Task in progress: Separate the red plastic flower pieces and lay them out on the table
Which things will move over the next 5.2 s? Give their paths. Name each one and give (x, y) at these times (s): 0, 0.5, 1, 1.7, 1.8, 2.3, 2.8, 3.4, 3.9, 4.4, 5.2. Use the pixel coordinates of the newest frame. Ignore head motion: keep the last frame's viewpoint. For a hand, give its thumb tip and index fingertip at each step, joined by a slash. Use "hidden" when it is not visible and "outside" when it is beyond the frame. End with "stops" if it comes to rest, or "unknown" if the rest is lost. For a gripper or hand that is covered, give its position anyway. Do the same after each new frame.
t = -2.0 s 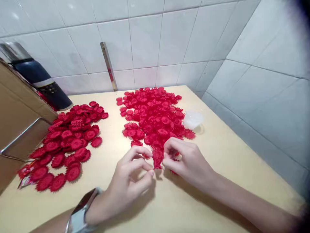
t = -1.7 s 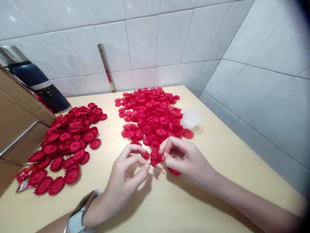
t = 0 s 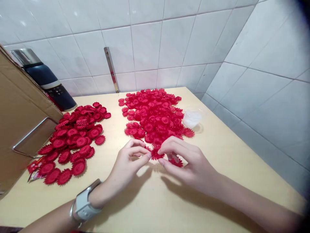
red plastic flower stack: (155, 153) (157, 153) (159, 156) (153, 159) (153, 160) (155, 162) (155, 163) (155, 163) (154, 163) (152, 161) (155, 161)
left hand: (150, 153)/(153, 161) (156, 160)/(158, 161) (153, 164)/(155, 166) (153, 165)/(157, 166) (154, 165)/(158, 166) (156, 164)/(160, 168) (154, 163)/(159, 168) (155, 165)/(158, 169) (155, 167)/(158, 170) (153, 167)/(156, 171) (144, 156)/(148, 159)
right hand: (163, 157)/(160, 159) (165, 156)/(160, 162) (160, 164)/(159, 164) (160, 164)/(157, 169) (158, 164)/(157, 169) (158, 164)/(156, 168) (159, 165)/(156, 168) (159, 165)/(156, 168) (159, 166)/(155, 171) (156, 170)/(158, 175) (163, 166)/(165, 173)

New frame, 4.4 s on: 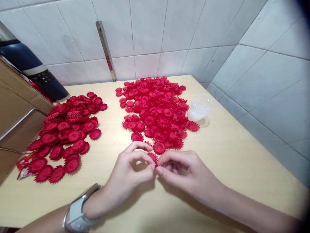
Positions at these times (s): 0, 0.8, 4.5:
left hand: (154, 166)/(157, 171) (144, 154)/(148, 158) outside
right hand: (157, 170)/(159, 175) (166, 166)/(168, 174) (180, 164)/(192, 171)

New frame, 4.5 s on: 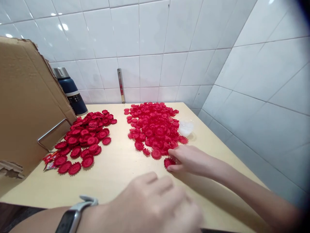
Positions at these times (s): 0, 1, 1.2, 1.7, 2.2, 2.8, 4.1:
red plastic flower stack: (170, 163) (161, 165) (161, 166) (155, 159) (156, 162) stops
left hand: (177, 201)/(171, 203) (155, 167)/(158, 165) (154, 165)/(156, 169) (154, 164)/(157, 156) (153, 168)/(160, 158) (155, 168)/(163, 153) (152, 166)/(151, 174)
right hand: (172, 164)/(179, 167) (165, 170)/(165, 169) (166, 170)/(164, 172) (160, 165)/(160, 166) (159, 167)/(161, 170) (158, 164)/(161, 170) (158, 161)/(162, 166)

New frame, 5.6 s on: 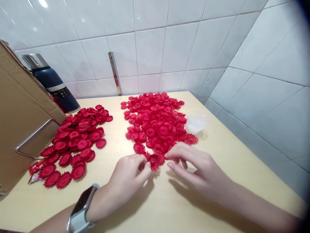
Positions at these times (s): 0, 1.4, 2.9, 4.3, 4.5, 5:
red plastic flower stack: (155, 162) (167, 175) (163, 179) (167, 182) (165, 175) (168, 180)
left hand: (148, 164)/(144, 176) (162, 184)/(167, 192) (169, 194)/(162, 190) (160, 184)/(156, 196) (157, 180)/(151, 191) (158, 187)/(161, 200)
right hand: (171, 162)/(166, 162) (165, 176)/(166, 176) (167, 188)/(164, 178) (176, 179)/(168, 178) (179, 168)/(171, 165) (177, 159)/(170, 158)

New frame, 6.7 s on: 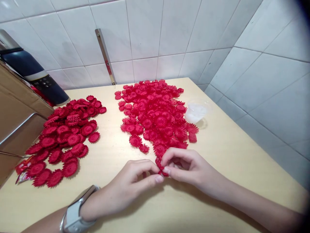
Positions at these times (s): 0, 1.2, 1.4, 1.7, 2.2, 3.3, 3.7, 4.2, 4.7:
red plastic flower stack: (162, 168) (164, 174) (164, 174) (162, 174) (159, 171) (155, 155) (158, 162) (159, 167) (161, 169)
left hand: (165, 177)/(164, 189) (166, 178)/(164, 188) (166, 179)/(165, 189) (169, 182)/(163, 191) (157, 176)/(158, 186) (151, 160)/(151, 170) (157, 165)/(159, 178) (160, 169)/(159, 180) (161, 170)/(159, 182)
right hand: (162, 170)/(164, 172) (164, 177)/(165, 180) (164, 178)/(165, 180) (162, 179)/(164, 182) (162, 171)/(165, 179) (174, 139)/(171, 141) (160, 166)/(162, 167) (160, 177)/(163, 171) (161, 177)/(165, 174)

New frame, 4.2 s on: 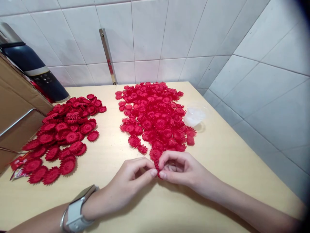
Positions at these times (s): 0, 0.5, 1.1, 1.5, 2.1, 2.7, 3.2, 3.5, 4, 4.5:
red plastic flower stack: (157, 168) (160, 170) (160, 174) (161, 175) (160, 176) (161, 173) (165, 190) (164, 166) (159, 160) (163, 167)
left hand: (159, 170)/(157, 181) (159, 171)/(157, 182) (163, 181)/(160, 187) (164, 183)/(161, 188) (155, 182)/(158, 187) (155, 185)/(157, 197) (159, 199)/(165, 216) (155, 176)/(157, 187) (158, 165)/(160, 175) (159, 168)/(157, 183)
right hand: (159, 178)/(162, 172) (159, 178)/(163, 175) (159, 179)/(162, 179) (160, 178)/(163, 178) (167, 184)/(167, 185) (171, 165)/(172, 172) (181, 145)/(181, 152) (180, 137)/(181, 142) (165, 165)/(166, 171) (162, 169)/(165, 175)

